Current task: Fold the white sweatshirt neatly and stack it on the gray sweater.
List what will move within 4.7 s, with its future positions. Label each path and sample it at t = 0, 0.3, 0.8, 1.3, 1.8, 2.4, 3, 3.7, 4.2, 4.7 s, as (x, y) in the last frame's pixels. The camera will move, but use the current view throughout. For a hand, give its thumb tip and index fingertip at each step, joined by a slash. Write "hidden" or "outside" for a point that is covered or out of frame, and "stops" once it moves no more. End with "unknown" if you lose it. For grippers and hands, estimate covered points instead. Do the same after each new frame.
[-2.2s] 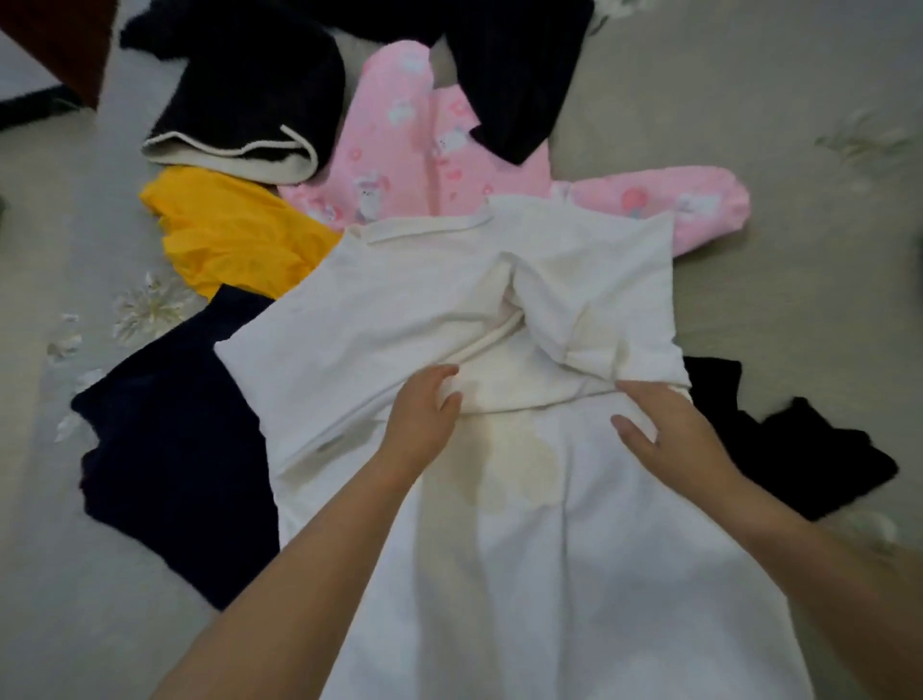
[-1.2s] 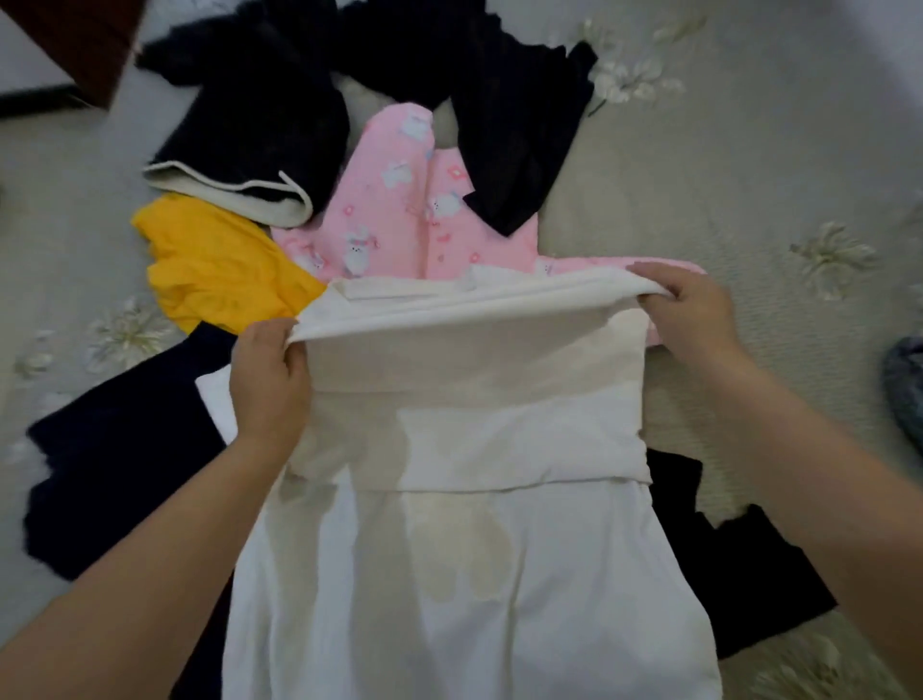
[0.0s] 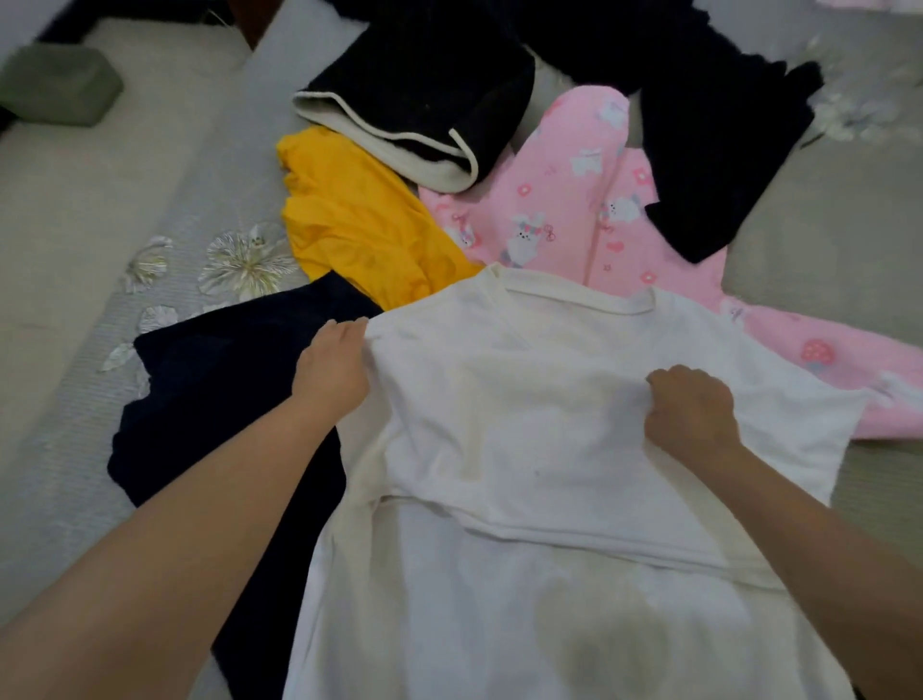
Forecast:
white sweatshirt: (555, 527) (562, 522) (570, 512) (571, 539) (582, 568) (584, 593) (586, 634) outside outside outside
left hand: (352, 361)/(360, 319) (363, 360)/(372, 358) (400, 320)/(414, 279) (372, 480)/(402, 431) (377, 517)/(378, 457) outside outside outside outside outside
right hand: (665, 403)/(660, 384) (689, 408)/(696, 410) (771, 398)/(772, 386) (703, 490)/(715, 446) (734, 528)/(745, 484) outside outside outside outside outside

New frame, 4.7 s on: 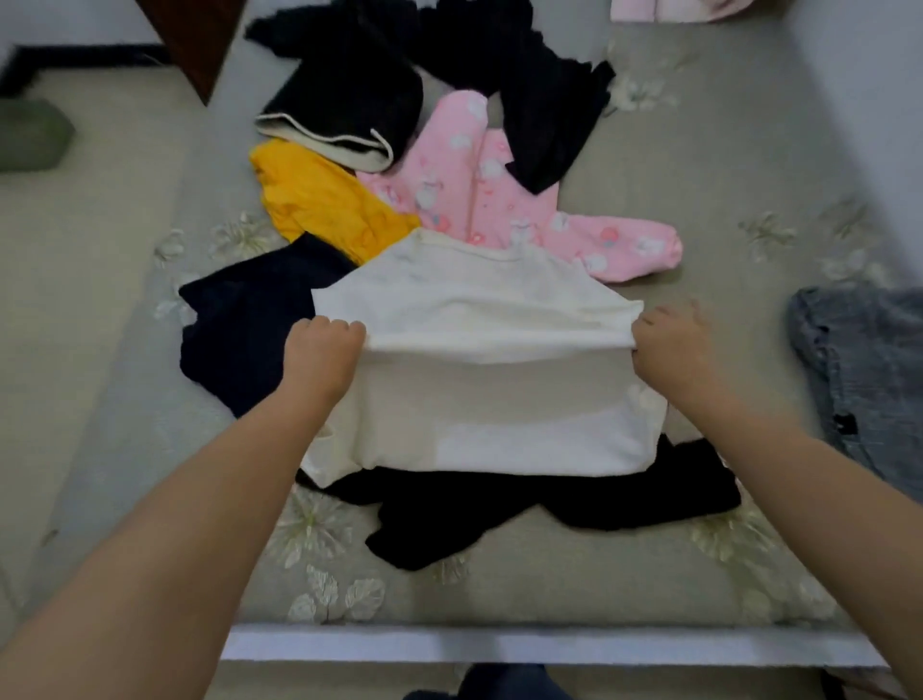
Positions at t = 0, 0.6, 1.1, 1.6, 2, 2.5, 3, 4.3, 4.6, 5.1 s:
white sweatshirt: (483, 368) (487, 308) (472, 315) (468, 327) (473, 319) (480, 308) (463, 308) (489, 322) (518, 337) (544, 343)
left hand: (305, 385)/(341, 367) (401, 202)/(402, 173) (342, 281)/(316, 271) (329, 245)/(332, 262) (351, 245)/(336, 258) (331, 350)/(337, 366) (277, 357)/(289, 370) (419, 362)/(435, 353) (567, 298)/(588, 294) (616, 307)/(628, 315)
right hand: (670, 369)/(658, 360) (603, 238)/(609, 204) (532, 273)/(549, 268) (576, 257)/(592, 269) (594, 247)/(606, 236) (539, 340)/(551, 338) (505, 408)/(494, 358) (616, 378)/(621, 401) (616, 380)/(615, 403) (623, 380)/(620, 395)

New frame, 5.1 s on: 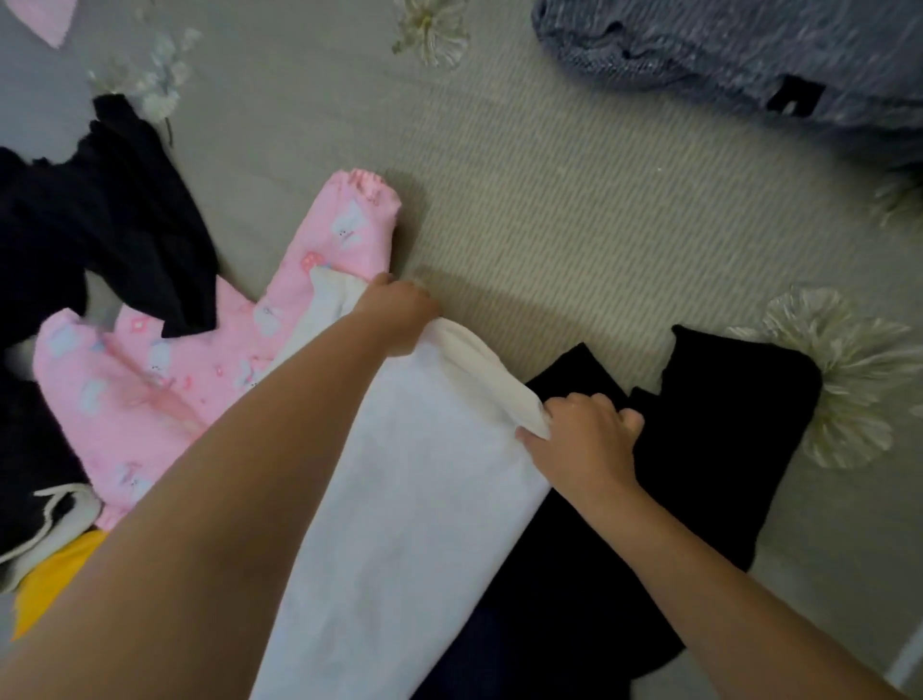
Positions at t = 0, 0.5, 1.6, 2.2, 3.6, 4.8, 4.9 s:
white sweatshirt: (404, 498) outside outside outside hidden outside outside
left hand: (415, 325)/(439, 303) (195, 550)/(205, 536) outside/(209, 677) outside/(200, 671) unknown
right hand: (521, 409)/(542, 422) (350, 643)/(321, 631) outside outside unknown

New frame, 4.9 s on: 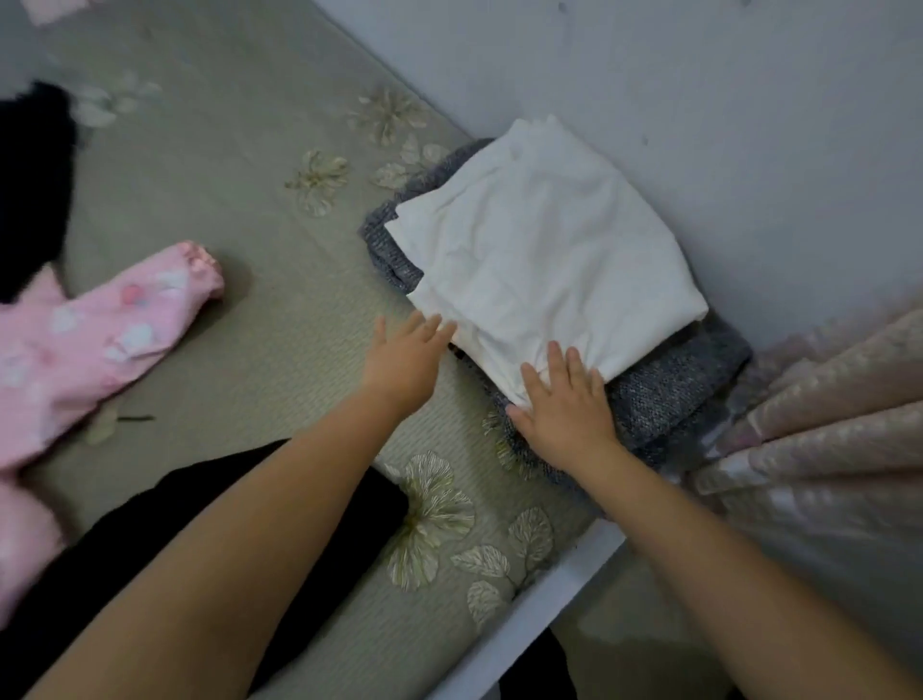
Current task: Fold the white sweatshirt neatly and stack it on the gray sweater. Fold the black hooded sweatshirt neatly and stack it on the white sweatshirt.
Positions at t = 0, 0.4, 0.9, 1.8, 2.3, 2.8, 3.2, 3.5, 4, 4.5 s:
white sweatshirt: (545, 253) (541, 282) stops
left hand: (423, 351)/(448, 310) outside unknown
right hand: (508, 399)/(524, 351) outside unknown

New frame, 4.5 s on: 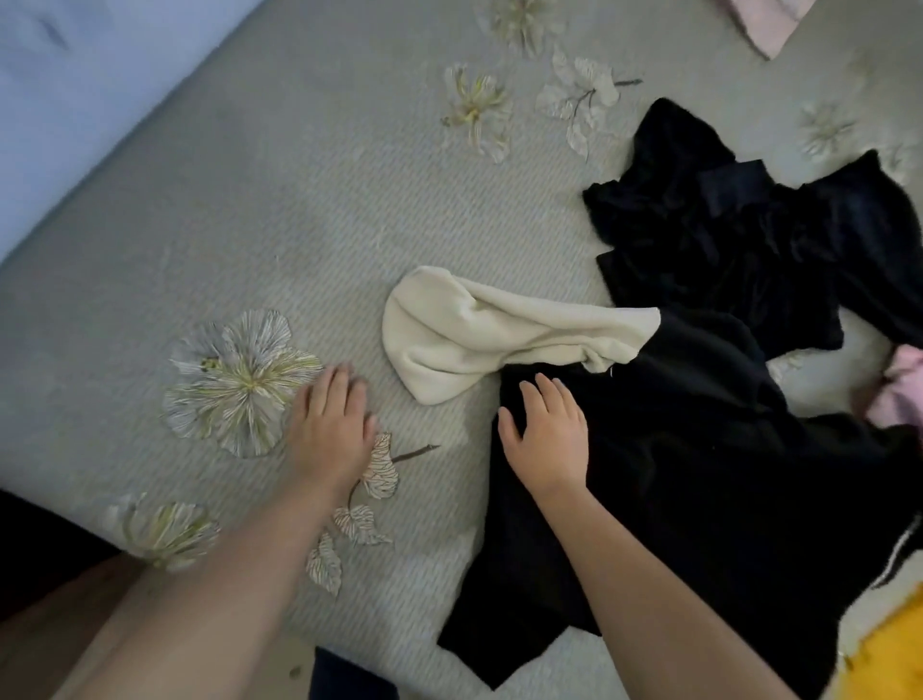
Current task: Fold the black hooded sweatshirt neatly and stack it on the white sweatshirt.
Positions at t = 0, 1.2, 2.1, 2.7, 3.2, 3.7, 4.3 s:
black hoodie with cream hood: (685, 491) (719, 528) (786, 648) (705, 608) (759, 638) (725, 634) (784, 652)
left hand: (371, 411)/(350, 392) (653, 619)/(649, 579) outside (804, 682)/(879, 657) outside (883, 632)/(879, 584) outside
right hand: (505, 411)/(528, 384) outside outside outside outside outside outside

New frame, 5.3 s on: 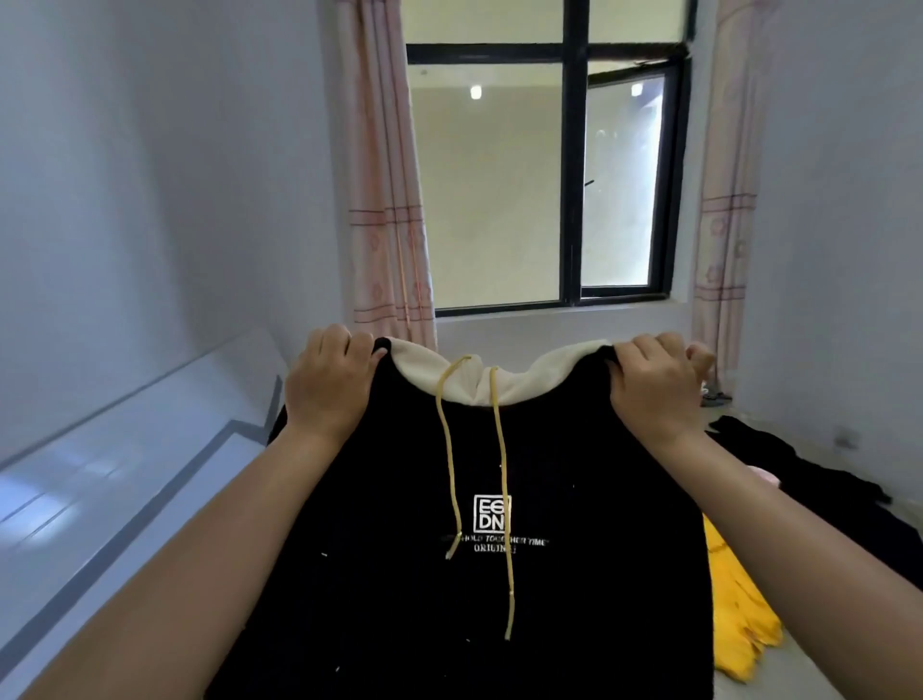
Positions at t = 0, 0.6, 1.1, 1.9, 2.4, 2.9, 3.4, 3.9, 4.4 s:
black hoodie with cream hood: (490, 570) (392, 621) (365, 565) (385, 660) (392, 649) (390, 648) (392, 653) (377, 660) (376, 627)
left hand: (378, 349)/(354, 364) (303, 521)/(293, 519) (297, 489)/(290, 490) (326, 661)/(324, 635) (361, 696)/(351, 672) outside outside (310, 600)/(303, 590) (304, 608)/(290, 602)
right hand: (626, 360)/(625, 372) (458, 495)/(453, 490) (420, 470)/(420, 468) (482, 625)/(491, 620) (476, 606)/(484, 581) (479, 685)/(476, 654) (466, 685)/(471, 674) (371, 582)/(368, 575) (364, 525)/(363, 524)

